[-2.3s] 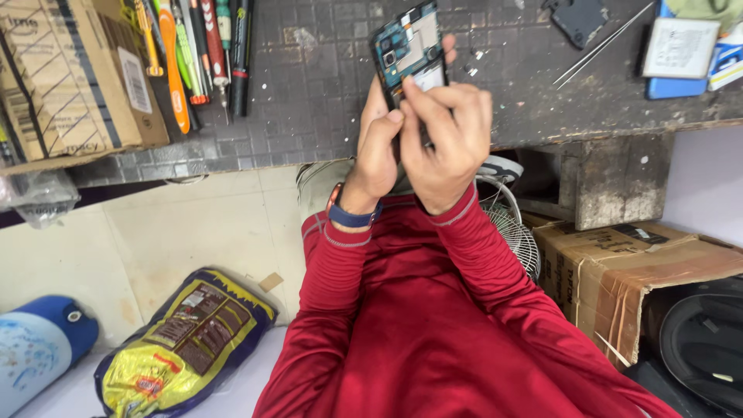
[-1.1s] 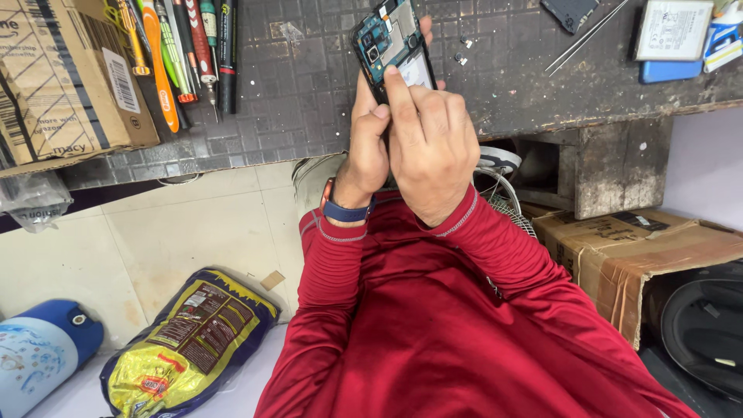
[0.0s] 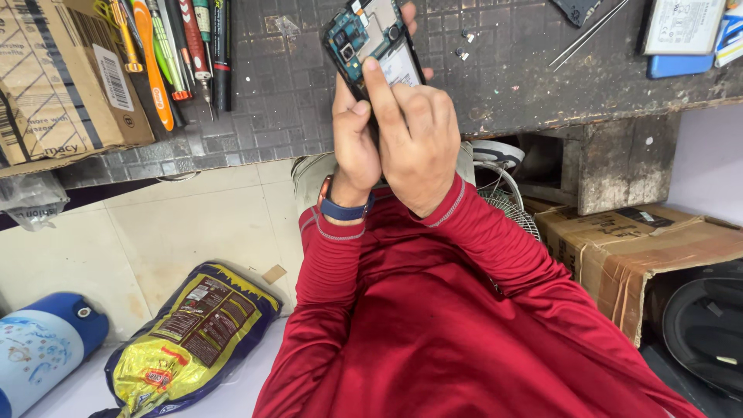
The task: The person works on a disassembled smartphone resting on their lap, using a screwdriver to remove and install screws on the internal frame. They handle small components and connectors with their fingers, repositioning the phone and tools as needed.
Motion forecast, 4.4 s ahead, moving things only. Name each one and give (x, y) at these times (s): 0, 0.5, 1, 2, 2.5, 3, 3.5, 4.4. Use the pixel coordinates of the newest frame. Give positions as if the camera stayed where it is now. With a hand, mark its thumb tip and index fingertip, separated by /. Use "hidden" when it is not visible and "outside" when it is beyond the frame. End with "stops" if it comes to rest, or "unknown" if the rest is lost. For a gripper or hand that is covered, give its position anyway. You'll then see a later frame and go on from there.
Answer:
opened smartphone: (378, 58) (370, 52) (379, 65) (405, 86) (406, 78) stops
tiny camera module: (462, 55) (462, 55) (462, 55) (462, 55) (462, 55) (443, 43) (453, 32) (416, 73)
left hand: (362, 101)/(373, 28) (347, 52)/(369, 13) (356, 63)/(374, 30) (385, 189)/(388, 159) (392, 178)/(392, 147) (397, 182)/(395, 151) (374, 169)/(370, 145) (371, 122)/(339, 104)
right hand: (381, 112)/(371, 69) (387, 116)/(422, 54) (383, 147)/(426, 53) (432, 134)/(428, 50) (469, 64)/(470, 14) (445, 45)/(451, 33) (455, 36)/(462, 26) (414, 76)/(407, 57)

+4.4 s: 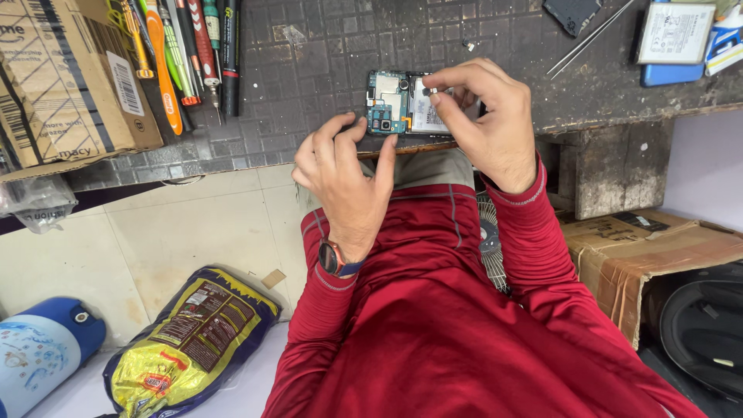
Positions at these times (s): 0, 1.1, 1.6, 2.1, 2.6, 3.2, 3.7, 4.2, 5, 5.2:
tiny camera module: (432, 91) (423, 101) (422, 104) (413, 91) (394, 108) (387, 110) stops
right hand: (438, 98)/(432, 80) (428, 108)/(424, 90) (429, 109)/(422, 94) (420, 97)/(416, 87) (403, 117)/(392, 101) (406, 118)/(395, 104) (402, 122)/(395, 108) (404, 121)/(398, 104) (406, 127)/(393, 103) (411, 131)/(393, 99)

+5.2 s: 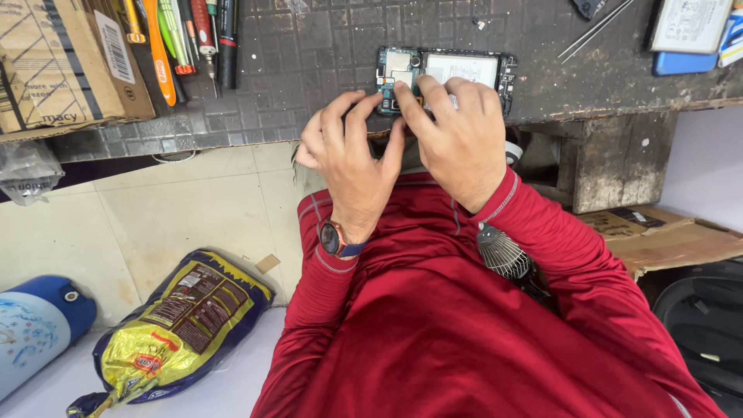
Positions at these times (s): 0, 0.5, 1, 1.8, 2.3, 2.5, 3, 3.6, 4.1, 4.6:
tiny camera module: (479, 23) (479, 23) (479, 23) (479, 23) (479, 23) (479, 23) (479, 23) (479, 23) (469, 12) (385, 80)
right hand: (419, 117)/(402, 82) (423, 104)/(410, 83) (417, 108)/(407, 83) (412, 116)/(404, 85) (419, 115)/(411, 83) (420, 113)/(409, 84) (417, 118)/(404, 88) (481, 39)/(495, 12) (473, 21)/(479, 18) (394, 81)/(391, 71)

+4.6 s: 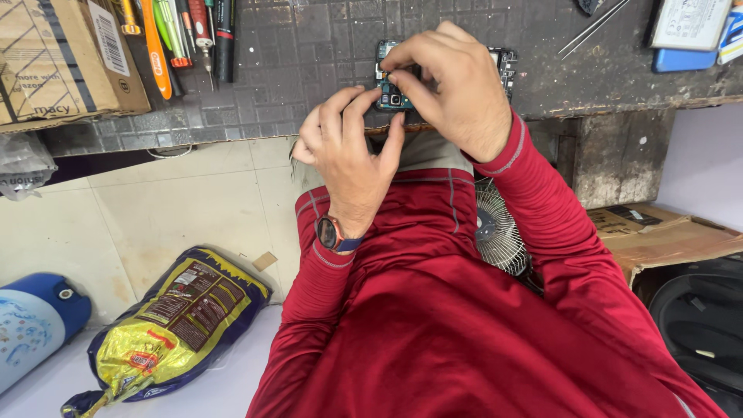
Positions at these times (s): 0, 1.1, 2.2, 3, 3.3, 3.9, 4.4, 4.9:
right hand: (395, 75)/(392, 65) (406, 73)/(391, 65) (415, 94)/(397, 80) (416, 104)/(397, 78) (425, 95)/(395, 77) (423, 99)/(394, 79) (422, 100)/(394, 81) (424, 99)/(402, 77)

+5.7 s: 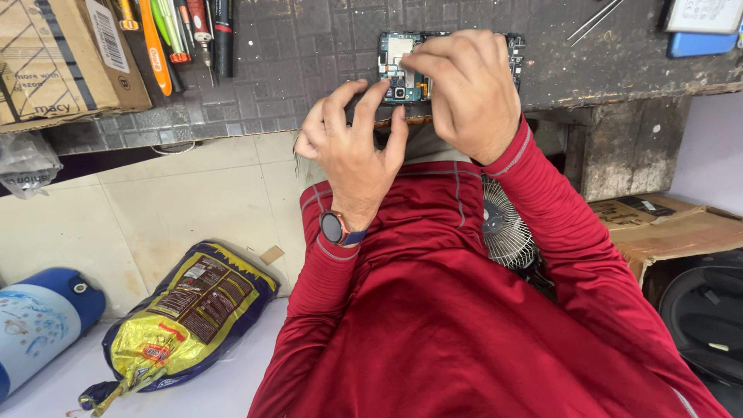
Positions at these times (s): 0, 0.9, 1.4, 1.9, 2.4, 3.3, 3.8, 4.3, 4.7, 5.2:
opened smartphone: (449, 67) (447, 74) (435, 59) (430, 57) stops
black plastic motherboard cover: hidden hidden hidden hidden outside (399, 30) (400, 35) (393, 42) stops
left hand: (399, 108)/(381, 83) (391, 122)/(352, 97) (443, 172)/(400, 125) (430, 167)/(398, 129) (431, 163)/(395, 128) (381, 88)/(355, 46) (384, 86)/(361, 48) (386, 80)/(361, 46) (377, 79)/(357, 51) (370, 82)/(358, 53)
right hand: (442, 81)/(416, 61) (450, 129)/(501, 41) (427, 116)/(482, 53) (550, 18)/outside outside (415, 28)/(444, 10) (413, 36)/(442, 6) (405, 43)/(419, 5) (401, 73)/(412, 11) (395, 85)/(415, 6)

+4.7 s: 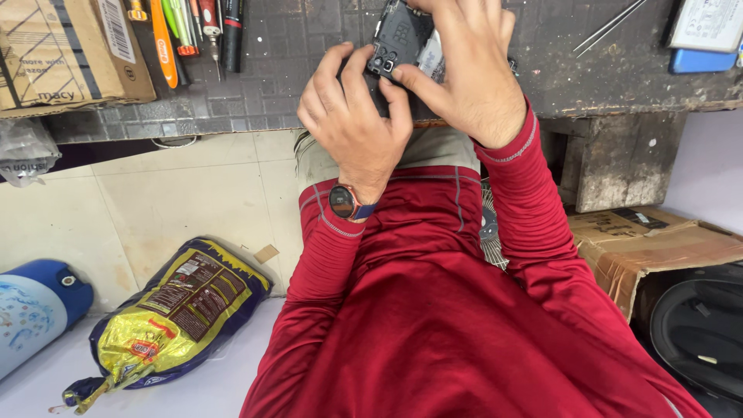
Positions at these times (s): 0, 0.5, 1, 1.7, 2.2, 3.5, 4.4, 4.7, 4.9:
opened smartphone: (439, 58) (440, 57) (431, 58) (439, 64) (440, 63) (470, 103) (414, 52) stops
black plastic motherboard cover: (399, 38) (398, 39) (386, 51) (396, 68) (397, 67) (501, 107) (460, 56) stops
left hand: (383, 79)/(364, 49) (376, 82)/(364, 51) (375, 84)/(326, 20) (383, 71)/(382, 54) (388, 70)/(378, 45) (475, 115)/(471, 90) (459, 32)/(442, 9) unknown
right hand: (407, 75)/(423, 10) (401, 86)/(426, 5) (416, 95)/(423, 18) (423, 85)/(430, 57) (416, 72)/(432, 58) (524, 120)/(531, 81) (492, 23)/(498, 15) (483, 28)/(489, 23) (485, 31)/(489, 25)

